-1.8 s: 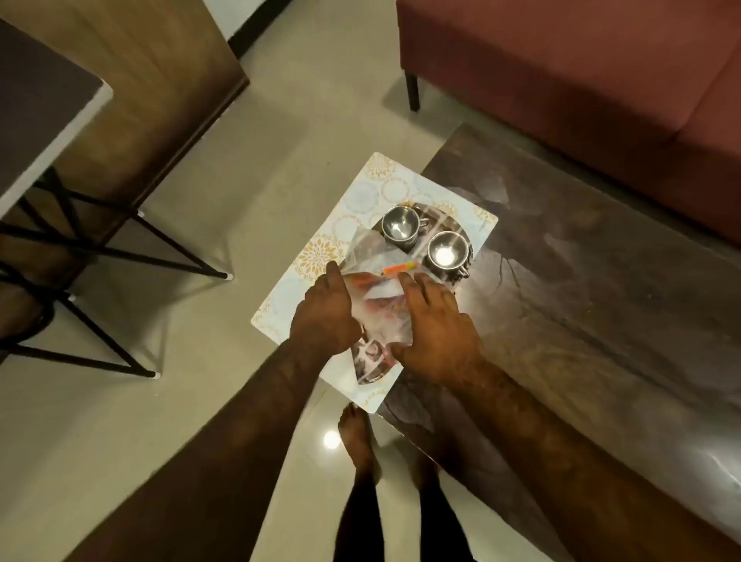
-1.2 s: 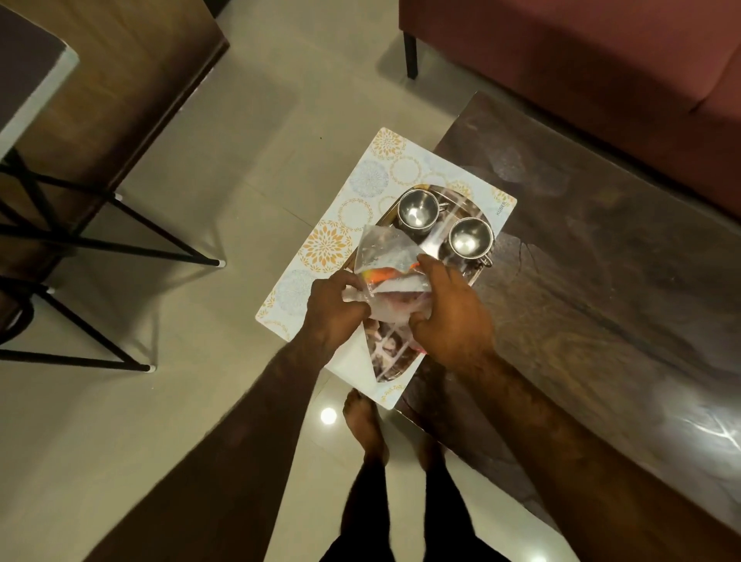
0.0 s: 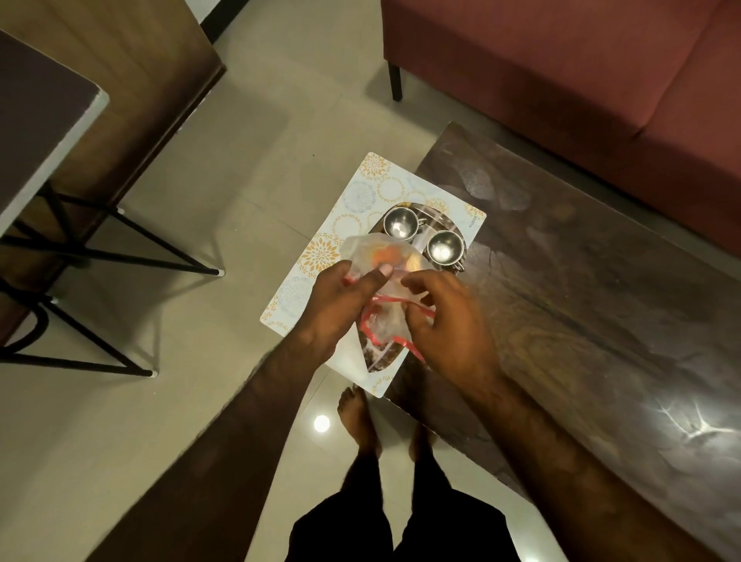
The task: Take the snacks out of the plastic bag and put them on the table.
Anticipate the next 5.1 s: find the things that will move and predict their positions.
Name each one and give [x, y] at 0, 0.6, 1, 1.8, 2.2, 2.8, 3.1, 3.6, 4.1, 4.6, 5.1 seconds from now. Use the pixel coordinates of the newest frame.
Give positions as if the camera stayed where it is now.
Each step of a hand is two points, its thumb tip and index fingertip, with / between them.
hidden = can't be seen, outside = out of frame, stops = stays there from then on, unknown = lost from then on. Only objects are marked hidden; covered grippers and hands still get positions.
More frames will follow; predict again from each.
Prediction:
clear plastic zip bag with red seal: [388, 287] [393, 298] [398, 304] [400, 310] [399, 309] [399, 302] [412, 286] [426, 284] [435, 278] [409, 275] [397, 276]
pink and green snack packet: hidden [387, 313] [378, 326] [373, 317] [366, 314] [489, 285] [550, 285] [477, 338] [463, 326] [476, 321] [476, 321]
orange Kurkure snack packet: [388, 255] [374, 291] [379, 286] [372, 280] [370, 288] [383, 305] [401, 299] [416, 289] [416, 281] [384, 285] hidden
left hand: [389, 267]/[383, 270] [338, 296]/[335, 276] [327, 295]/[357, 274] [342, 311]/[356, 250] [338, 315]/[348, 253] [332, 306]/[344, 247] [349, 291]/[362, 229] [369, 281]/[378, 222] [373, 280]/[386, 222] [361, 279]/[372, 215] [325, 290]/[349, 227]
right hand: [408, 305]/[404, 277] [438, 280]/[446, 248] [381, 355]/[372, 281] [372, 318]/[394, 283] [368, 323]/[384, 305] [488, 292]/[509, 262] [551, 292]/[569, 265] [476, 337]/[478, 312] [469, 287]/[475, 276] [412, 290]/[384, 282] [360, 307]/[355, 274]

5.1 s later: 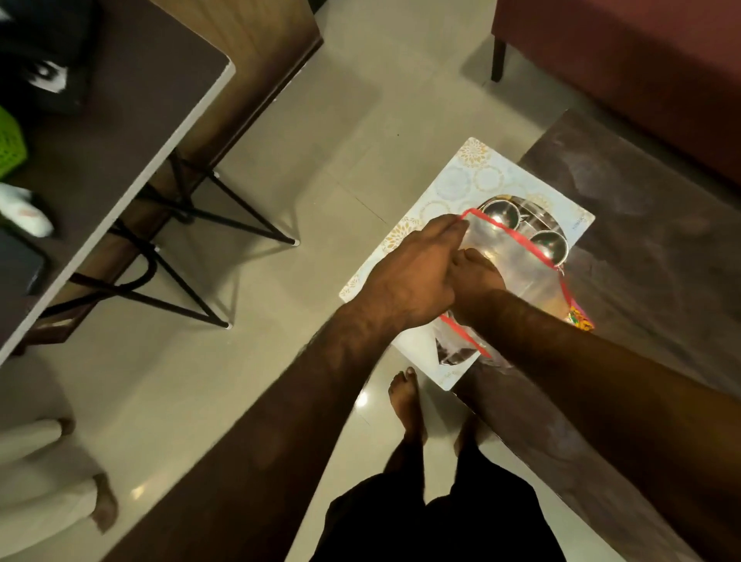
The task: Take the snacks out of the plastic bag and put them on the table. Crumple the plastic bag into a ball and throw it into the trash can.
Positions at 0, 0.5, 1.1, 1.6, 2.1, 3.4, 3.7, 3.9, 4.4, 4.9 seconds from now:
clear plastic zip bag with red seal: [509, 276] [515, 274] [513, 273] [526, 274] [521, 275] [477, 327] [483, 309] [500, 305] [528, 332] [574, 364]
orange Kurkure snack packet: hidden hidden [691, 281] [547, 355] [532, 365] [519, 377] stops
left hand: [430, 279]/[461, 217] [440, 295]/[457, 220] [455, 278]/[459, 212] [472, 282]/[472, 217] [466, 281]/[465, 216] [530, 271]/[536, 227] [473, 236]/[486, 217] [472, 236]/[493, 211] [546, 295]/[553, 275] [544, 315]/[550, 284]
right hand: [446, 299]/[444, 264] [449, 283]/[456, 279] [682, 290]/[697, 268] [541, 363]/[551, 351] [531, 359]/[551, 355] [494, 289]/[513, 251] [499, 281]/[551, 221] [528, 281]/[585, 236] [511, 285]/[585, 233] [594, 308]/[614, 306]

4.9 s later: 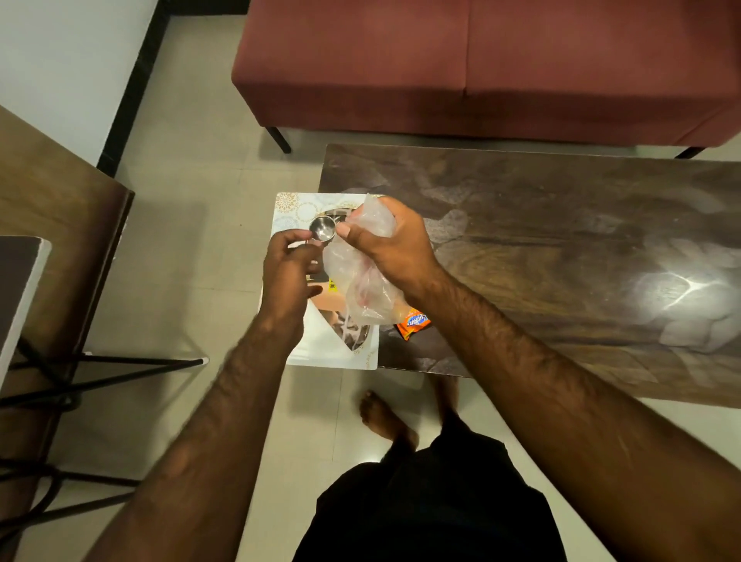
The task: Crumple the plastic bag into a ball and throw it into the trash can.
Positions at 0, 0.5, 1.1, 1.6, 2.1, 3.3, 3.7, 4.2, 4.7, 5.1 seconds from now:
clear plastic zip bag with red seal: [365, 267] [370, 254] [510, 230] [738, 223] outside outside outside outside stops
left hand: [321, 249]/[320, 233] [381, 279]/[379, 233] [640, 270]/[627, 259] outside outside outside outside outside outside outside
right hand: [344, 229]/[359, 223] [374, 222]/[374, 220] [612, 289]/[626, 220] outside outside outside outside outside outside outside

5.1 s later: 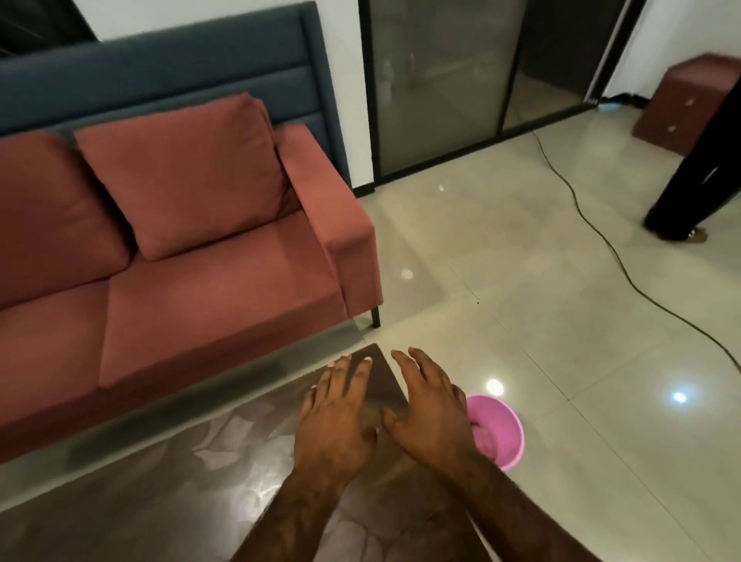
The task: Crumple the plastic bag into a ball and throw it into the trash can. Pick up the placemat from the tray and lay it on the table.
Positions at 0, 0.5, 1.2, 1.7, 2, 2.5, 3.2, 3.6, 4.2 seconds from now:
left hand: [370, 417]/[359, 351] [112, 533]/[51, 444] outside outside outside outside outside outside outside
right hand: [375, 404]/[387, 342] [118, 517]/[132, 401] outside outside outside outside outside outside outside

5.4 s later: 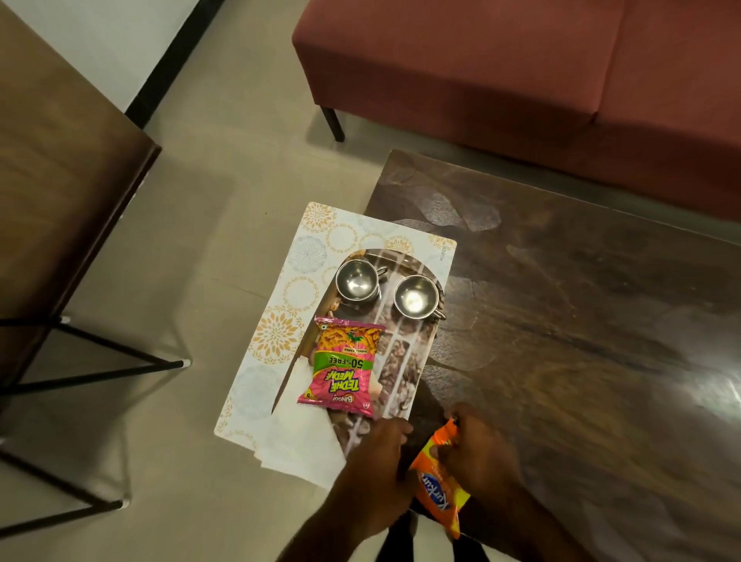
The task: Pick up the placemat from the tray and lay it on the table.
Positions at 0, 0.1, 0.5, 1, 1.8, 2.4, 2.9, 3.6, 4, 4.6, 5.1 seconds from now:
orange Kurkure snack packet: [439, 480] [443, 472] [410, 431] [405, 393] [380, 374] stops
white placemat with gold floral pattern: [342, 342] [342, 342] [342, 342] [342, 342] [342, 342] [342, 342] [347, 332] [269, 322] [208, 322] [133, 301] [345, 461]
steel serving tray: [365, 351] [365, 351] [365, 351] [365, 351] [365, 351] [367, 351] [365, 345] [375, 350] [391, 349] [386, 334] [386, 334]
left hand: [419, 461]/[416, 426] [433, 461]/[419, 411] [418, 424]/[401, 385] [388, 378]/[381, 354] [294, 364]/[286, 351] [289, 360]/[303, 359] [263, 352]/[256, 334] [197, 336]/[199, 320] [101, 336]/[105, 299] outside [257, 351]/[277, 325]
right hand: [436, 447]/[445, 414] [442, 443]/[443, 431] [402, 395]/[407, 374] [410, 373]/[424, 366] [434, 364]/[421, 368] [398, 384]/[394, 375] [391, 390]/[382, 373] [402, 378]/[393, 371] [413, 375]/[419, 374] [460, 373]/[479, 333] [622, 362]/[623, 347]

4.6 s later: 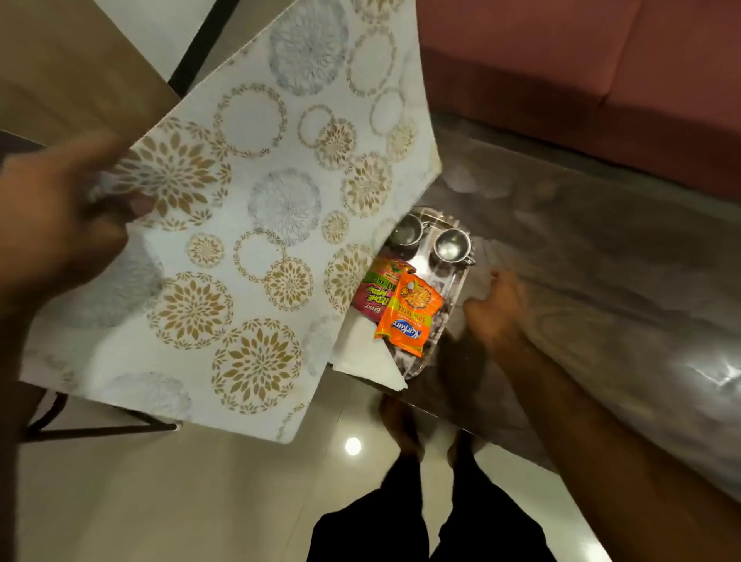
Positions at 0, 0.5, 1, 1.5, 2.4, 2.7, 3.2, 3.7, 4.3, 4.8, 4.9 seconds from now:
white placemat with gold floral pattern: [266, 220] [411, 326] [599, 359] outside outside outside outside outside outside stops
left hand: [148, 214]/[150, 178] [357, 244]/[366, 232] [410, 278]/[394, 261] [649, 309]/[640, 282] [652, 301]/[652, 279] [652, 307]/[648, 280] [662, 302]/[654, 272] [693, 373]/[701, 315] [709, 370]/[712, 314] outside outside
right hand: [471, 299]/[488, 273] [585, 276]/[585, 264] outside outside outside outside outside outside outside outside outside

